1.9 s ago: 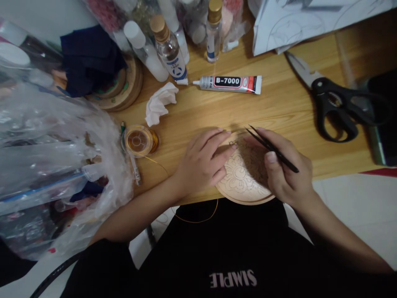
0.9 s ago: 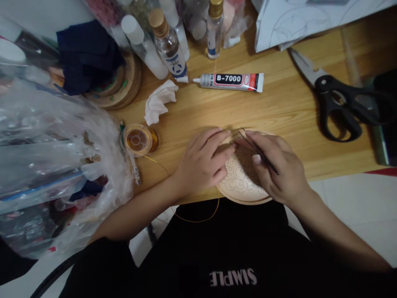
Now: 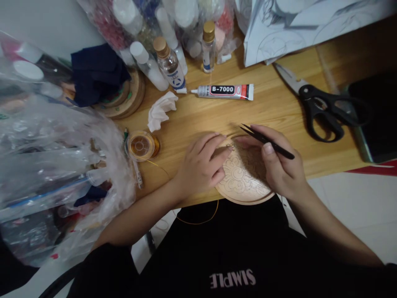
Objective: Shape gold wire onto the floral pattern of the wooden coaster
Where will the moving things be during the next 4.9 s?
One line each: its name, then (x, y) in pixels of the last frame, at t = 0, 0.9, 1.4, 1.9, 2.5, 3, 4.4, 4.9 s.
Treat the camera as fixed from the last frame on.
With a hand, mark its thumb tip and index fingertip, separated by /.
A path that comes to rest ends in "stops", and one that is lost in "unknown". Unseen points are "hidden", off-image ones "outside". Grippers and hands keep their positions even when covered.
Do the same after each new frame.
black tweezers: (268, 142) (267, 155) (262, 155) (260, 156) (262, 155) (261, 150) (236, 162) (240, 167)
gold wire: (197, 223) (198, 223) (198, 222) (198, 223) (200, 226) (207, 226) (207, 235) (209, 234)
left hand: (219, 162)/(231, 151) (219, 162)/(230, 152) (219, 161)/(231, 149) (219, 162)/(230, 152) (225, 167)/(232, 144) (231, 171)/(232, 146) (237, 188)/(220, 163) (221, 153)/(221, 154)
right hand: (262, 149)/(254, 125) (251, 157)/(242, 147) (247, 157)/(239, 147) (245, 156)/(236, 150) (247, 156)/(239, 150) (248, 154)/(239, 149) (224, 161)/(228, 162) (229, 164)/(236, 168)

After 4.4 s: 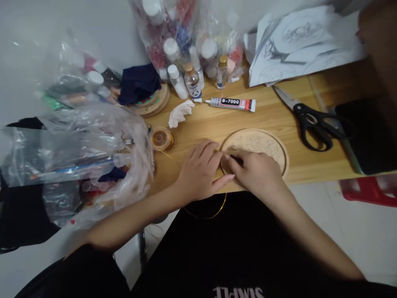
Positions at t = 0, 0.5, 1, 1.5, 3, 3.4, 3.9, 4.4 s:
black tweezers: (237, 160) (240, 165) (239, 171) (249, 165) (241, 165) (239, 166) (236, 166) (232, 168)
gold wire: (206, 218) (208, 216) (208, 219) (218, 211) (213, 201) (212, 203) (210, 204) (207, 203)
left hand: (236, 177)/(223, 157) (224, 147)/(225, 150) (232, 154)/(230, 160) (228, 142)/(226, 144) (225, 146)/(228, 145) stops
right hand: (227, 156)/(230, 160) (231, 161)/(237, 166) (231, 166)/(231, 170) (242, 162)/(244, 173) (238, 161)/(240, 168) (236, 161)/(239, 169) (232, 162)/(236, 169) (229, 164)/(237, 169)

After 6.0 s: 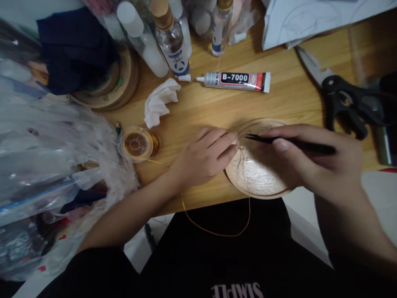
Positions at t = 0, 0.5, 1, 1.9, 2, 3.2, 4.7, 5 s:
black tweezers: (290, 143) (297, 169) (250, 161) (251, 164) (252, 164) (249, 168) (278, 155) (280, 155)
gold wire: (216, 234) (217, 235) (217, 236) (215, 238) (215, 238) (210, 239) stops
right hand: (273, 144)/(264, 137) (276, 162)/(299, 186) (241, 154)/(247, 163) (237, 158)/(246, 166) (237, 159)/(246, 167) (236, 157)/(254, 170) (258, 156)/(247, 150) (259, 158)/(247, 153)

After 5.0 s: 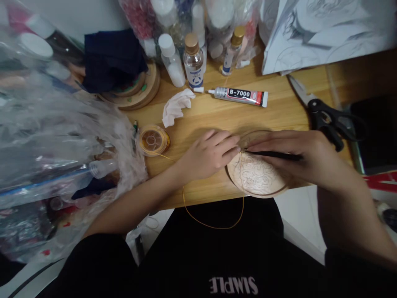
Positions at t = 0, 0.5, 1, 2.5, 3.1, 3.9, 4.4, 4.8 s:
black tweezers: (275, 154) (272, 152) (268, 149) (269, 158) (271, 155) (269, 161) (273, 155) (272, 155)
gold wire: (213, 228) (213, 228) (214, 227) (213, 228) (210, 230) (204, 229) (209, 230) (209, 229)
right hand: (258, 156)/(249, 152) (256, 156)/(245, 155) (251, 153)/(244, 151) (252, 158)/(244, 156) (252, 155)/(248, 153) stops

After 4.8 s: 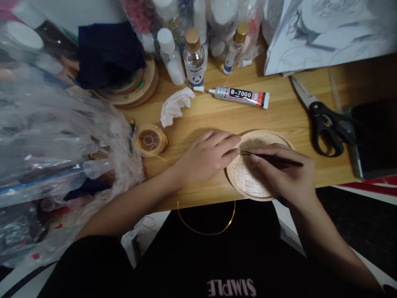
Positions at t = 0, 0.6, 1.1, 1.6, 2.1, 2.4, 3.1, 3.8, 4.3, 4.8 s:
black tweezers: (273, 158) (270, 164) (273, 162) (269, 166) (270, 166) (281, 162) (316, 163) (296, 128) (286, 143) (274, 146)
round wooden coaster with floral pattern: (261, 165) (261, 165) (261, 165) (261, 165) (261, 165) (261, 165) (262, 167) (267, 152) (264, 152) (264, 152)
left hand: (234, 156)/(237, 151) (235, 156)/(236, 150) (237, 156)/(237, 149) (236, 155)/(236, 149) (237, 156)/(237, 151) (236, 156)/(238, 151) (229, 175)/(239, 152) (243, 180)/(237, 151) stops
right hand: (251, 158)/(250, 151) (251, 162)/(248, 156) (251, 158)/(251, 153) (250, 160)/(250, 155) (251, 161)/(253, 153) (259, 159)/(260, 153) (307, 157)/(303, 141) (290, 125)/(279, 114) (260, 145)/(256, 140) (255, 152)/(247, 147)

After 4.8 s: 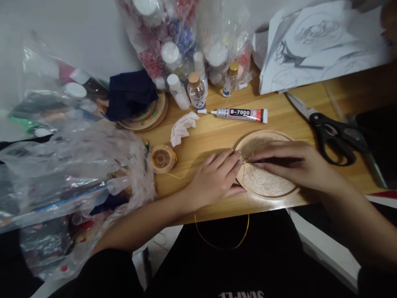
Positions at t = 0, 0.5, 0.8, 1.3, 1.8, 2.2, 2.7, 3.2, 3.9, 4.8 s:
black tweezers: (275, 160) (274, 158) (276, 161) (273, 165) (273, 165) (273, 165) (273, 166) (272, 169) (273, 170) (270, 165)

